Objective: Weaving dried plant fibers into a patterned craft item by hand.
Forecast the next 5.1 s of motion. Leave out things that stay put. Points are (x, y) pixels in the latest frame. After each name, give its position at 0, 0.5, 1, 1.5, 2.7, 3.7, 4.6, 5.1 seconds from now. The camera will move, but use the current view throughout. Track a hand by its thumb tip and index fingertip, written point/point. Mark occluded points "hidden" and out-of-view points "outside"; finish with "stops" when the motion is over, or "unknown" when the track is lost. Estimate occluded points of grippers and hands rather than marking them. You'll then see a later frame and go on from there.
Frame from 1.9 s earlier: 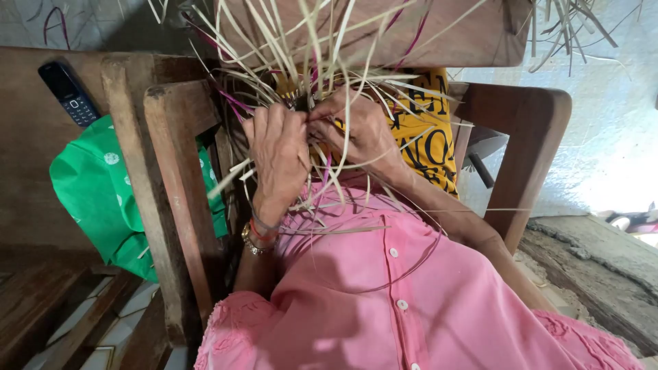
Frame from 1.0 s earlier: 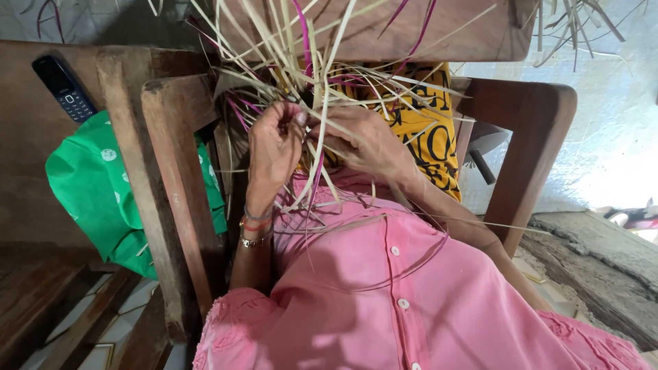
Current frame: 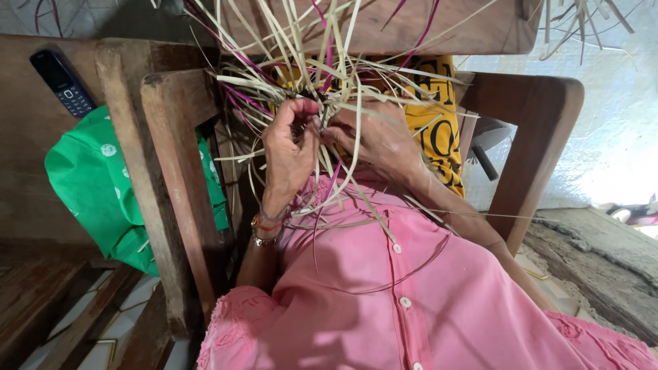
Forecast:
woven craft piece with cream and magenta fiber strips: (322, 101) (323, 98) (323, 92) (321, 92) (325, 92) (329, 94) (329, 87) (324, 89)
left hand: (315, 115)/(318, 106) (328, 121)/(326, 114) (316, 111)/(324, 108) (314, 108)/(321, 104) (315, 104)/(317, 104) (319, 103)/(321, 105) (330, 113)/(325, 117) (313, 102)/(317, 101)
right hand: (327, 129)/(335, 128) (327, 120)/(330, 122) (329, 111)/(331, 101) (333, 118)/(347, 125) (342, 119)/(359, 124) (343, 113)/(351, 121) (342, 98)/(338, 89) (333, 115)/(341, 112)

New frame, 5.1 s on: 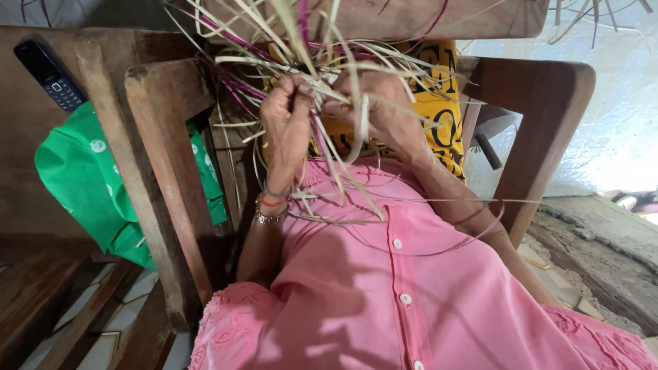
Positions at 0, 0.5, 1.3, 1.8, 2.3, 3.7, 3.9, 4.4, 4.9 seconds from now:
woven craft piece with cream and magenta fiber strips: (319, 78) (317, 83) (323, 82) (327, 71) (320, 72) (312, 65) (308, 61) (315, 62) (314, 62)
left hand: (308, 91)/(312, 90) (307, 91)/(312, 93) (320, 99)/(325, 101) (313, 92)/(326, 84) (309, 98)/(316, 81) (306, 92)/(310, 78) (314, 80)/(305, 70) (311, 78)/(314, 81) (318, 79)/(315, 77)
right hand: (328, 105)/(337, 102) (332, 109)/(338, 106) (339, 112)/(338, 106) (340, 93)/(342, 83) (349, 89)/(350, 93) (334, 83)/(324, 83) (322, 106)/(315, 92) (324, 97)/(325, 87) (395, 100)/(361, 147)

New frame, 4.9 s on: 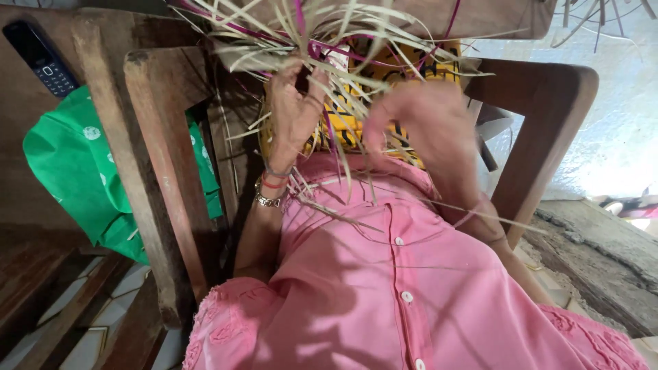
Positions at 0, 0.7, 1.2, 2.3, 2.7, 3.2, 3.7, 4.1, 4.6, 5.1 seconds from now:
woven craft piece with cream and magenta fiber strips: (321, 57) (316, 58) (314, 63) (287, 62) (283, 73) (290, 70) (284, 64) (292, 62) (298, 58) (301, 56)
left hand: (323, 74)/(321, 71) (320, 71)/(320, 74) (306, 79)/(311, 85) (276, 107)/(286, 85) (277, 98)/(287, 90) (297, 89)/(300, 84) (292, 98)/(287, 95) (292, 75)/(302, 74) (300, 96)/(301, 72) (293, 64)/(306, 62)
right hand: (412, 95)/(371, 142) (324, 85)/(326, 67) (335, 71)/(338, 62) (290, 86)/(281, 77) (289, 101)/(289, 94) (302, 122)/(304, 98) (290, 84)/(286, 64) (292, 87)/(302, 82) (296, 68)/(301, 65) (307, 76)/(309, 74)

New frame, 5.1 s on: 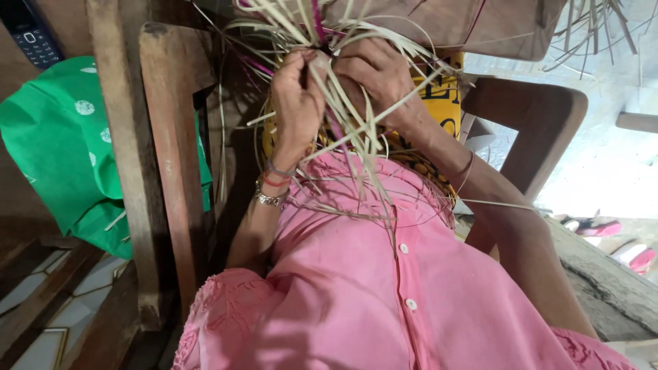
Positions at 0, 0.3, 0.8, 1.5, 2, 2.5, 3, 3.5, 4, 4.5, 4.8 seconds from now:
woven craft piece with cream and magenta fiber strips: (326, 51) (332, 54) (332, 56) (341, 64) (340, 58) (330, 62) (331, 64) (340, 67) (342, 70) (340, 71) (330, 64)
left hand: (316, 59)/(327, 59) (322, 70)/(330, 71) (334, 75)/(335, 62) (336, 71)/(339, 72) (339, 64)/(345, 69) (329, 69)/(327, 84) (330, 79)/(324, 78) (339, 90)/(336, 86) (339, 89)/(325, 75) (329, 94)/(331, 82) (324, 98)/(324, 95)
right hand: (333, 70)/(335, 69) (341, 70)/(339, 59) (350, 56)/(349, 53) (376, 75)/(372, 87) (327, 114)/(338, 100) (342, 79)/(346, 74) (359, 70)/(347, 63) (363, 76)/(358, 68) (362, 83)/(352, 67) (360, 86)/(365, 65) (341, 89)/(333, 75)

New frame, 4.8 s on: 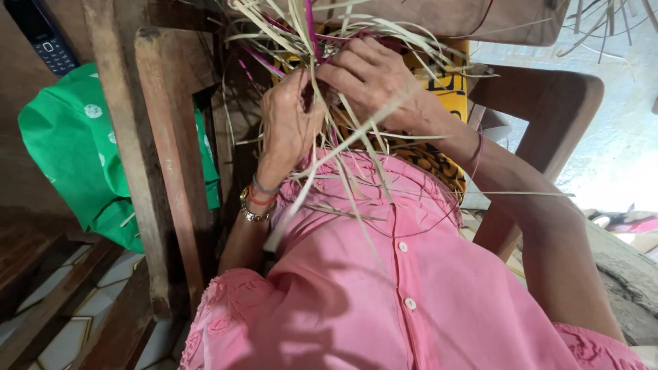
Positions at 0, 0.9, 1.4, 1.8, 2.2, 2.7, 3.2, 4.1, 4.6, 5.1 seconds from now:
woven craft piece with cream and magenta fiber strips: (318, 60) (332, 63) (331, 60) (325, 52) (334, 58) (333, 61) (336, 58) (348, 65) (341, 68) (341, 68)
left hand: (315, 94)/(315, 91) (321, 84)/(322, 82) (336, 93)/(331, 73) (322, 86)/(323, 79) (327, 69)/(331, 71) (329, 80)/(333, 84) (335, 75)/(343, 64) (343, 77)/(345, 73) (335, 94)/(329, 63) (335, 80)/(343, 77)
right hand: (329, 84)/(321, 71) (340, 94)/(338, 87) (345, 64)/(344, 73) (336, 70)/(328, 47) (342, 78)/(342, 76) (345, 78)/(344, 70) (347, 65)/(344, 61) (353, 85)/(358, 89) (369, 56)/(358, 69) (359, 71)/(359, 74)

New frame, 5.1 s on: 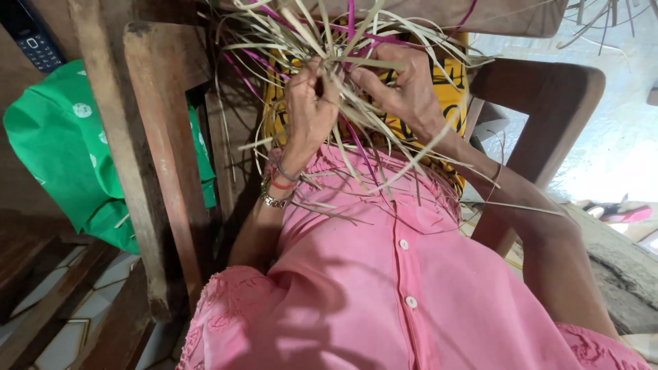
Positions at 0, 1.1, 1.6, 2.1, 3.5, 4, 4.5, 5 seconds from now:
woven craft piece with cream and magenta fiber strips: (336, 64) (342, 74) (337, 75) (327, 73) (314, 68) (317, 62) (327, 62) (297, 48)
left hand: (331, 76)/(339, 73) (340, 84)/(332, 76) (318, 80)/(321, 91) (321, 101)/(315, 76) (289, 94)/(296, 86) (310, 90)/(318, 73) (329, 83)/(337, 76) (293, 77)/(287, 79)
right hand: (355, 67)/(355, 70) (334, 155)/(325, 135) (369, 98)/(362, 71) (343, 100)/(336, 91) (321, 78)/(324, 77) (327, 84)/(325, 75) (344, 84)/(337, 77) (303, 63)/(297, 49)

